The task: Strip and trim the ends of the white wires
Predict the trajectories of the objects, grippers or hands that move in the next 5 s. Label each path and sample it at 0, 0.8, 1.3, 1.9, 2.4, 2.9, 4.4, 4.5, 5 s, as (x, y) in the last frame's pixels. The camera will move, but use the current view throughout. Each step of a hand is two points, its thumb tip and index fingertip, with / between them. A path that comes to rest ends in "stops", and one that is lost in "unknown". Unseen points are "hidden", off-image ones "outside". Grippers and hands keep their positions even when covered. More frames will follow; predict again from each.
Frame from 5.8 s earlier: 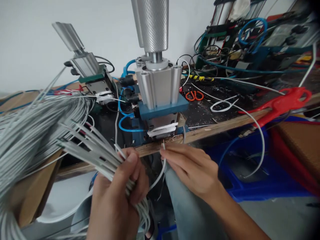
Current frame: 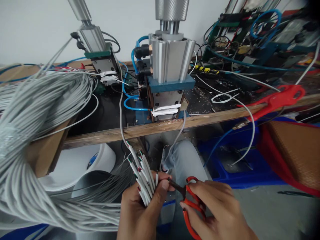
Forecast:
bundle of white wires: (146, 184) (148, 191) (159, 203) (142, 187) (144, 191) (147, 185) (139, 197) (140, 197) (138, 202)
orange-handled scissors: (190, 199) (199, 203) (202, 205) (240, 197) (205, 204) (203, 97) (197, 88) stops
left hand: (171, 178)/(171, 179) (170, 184)/(176, 181) (168, 187)/(176, 184) (167, 179)/(169, 179) (167, 180)/(170, 182) (170, 178)/(166, 176) (161, 185)/(167, 191) (161, 187)/(166, 192) (160, 191)/(165, 196)
right hand: (187, 196)/(192, 205) (200, 198)/(201, 211) (199, 202)/(201, 211) (223, 184)/(232, 196) (202, 196)/(205, 206) (206, 101)/(207, 105) (165, 193)/(167, 205) (163, 193)/(164, 204) (165, 194)/(166, 207)

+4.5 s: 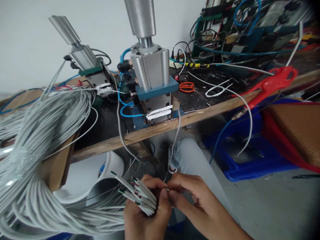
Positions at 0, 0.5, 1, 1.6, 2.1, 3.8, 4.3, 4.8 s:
bundle of white wires: (144, 199) (142, 203) (144, 201) (151, 192) (144, 191) (152, 191) (154, 188) (125, 159)
left hand: (163, 186)/(168, 191) (163, 191)/(167, 195) (162, 194)/(167, 200) (167, 200)/(169, 206) (170, 186)/(168, 197) (172, 184)/(168, 191) (172, 181)/(171, 189) (152, 151)/(149, 154)
right hand: (165, 192)/(168, 203) (167, 193)/(171, 205) (167, 197)/(175, 210) (171, 200)/(179, 213) (169, 187)/(169, 203) (175, 183)/(175, 202) (174, 185)/(171, 204) (171, 160)/(159, 160)

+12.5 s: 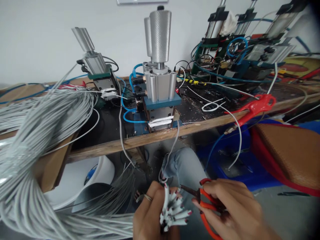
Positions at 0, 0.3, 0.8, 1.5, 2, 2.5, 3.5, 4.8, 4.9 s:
bundle of white wires: (171, 209) (178, 211) (172, 208) (165, 205) (165, 210) (148, 209) (150, 210) (153, 218) (155, 220)
orange-handled scissors: (205, 201) (203, 205) (200, 208) (198, 208) (203, 208) (200, 213) (196, 222) (198, 217) (198, 216)
left hand: (168, 196)/(178, 195) (168, 201)/(181, 197) (169, 200)/(180, 204) (172, 200)/(184, 204) (173, 201)/(184, 209) (164, 207)/(166, 220) (168, 203)/(170, 210) (169, 206)/(176, 213) (169, 207)/(177, 215)
right hand: (201, 196)/(206, 200) (203, 196)/(206, 202) (196, 199)/(203, 206) (190, 202)/(203, 210) (200, 200)/(205, 209) unknown

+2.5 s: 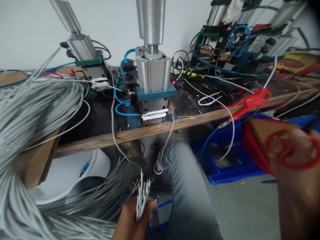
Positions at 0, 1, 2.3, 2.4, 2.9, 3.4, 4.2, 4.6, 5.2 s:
bundle of white wires: (142, 200) (143, 201) (146, 209) (147, 211) (163, 225) (144, 215) (136, 209) (136, 205) (143, 183)
orange-handled scissors: (191, 204) (186, 212) (189, 208) (189, 207) (193, 203) (243, 182) (182, 213) (201, 138) (180, 93)
left hand: (157, 197)/(159, 209) (161, 195)/(162, 201) (162, 197)/(168, 204) (162, 198)/(168, 205) (160, 207)/(171, 206) (156, 205)/(159, 210) (155, 198)/(158, 199) (156, 195)/(158, 197) (156, 186)/(154, 183)

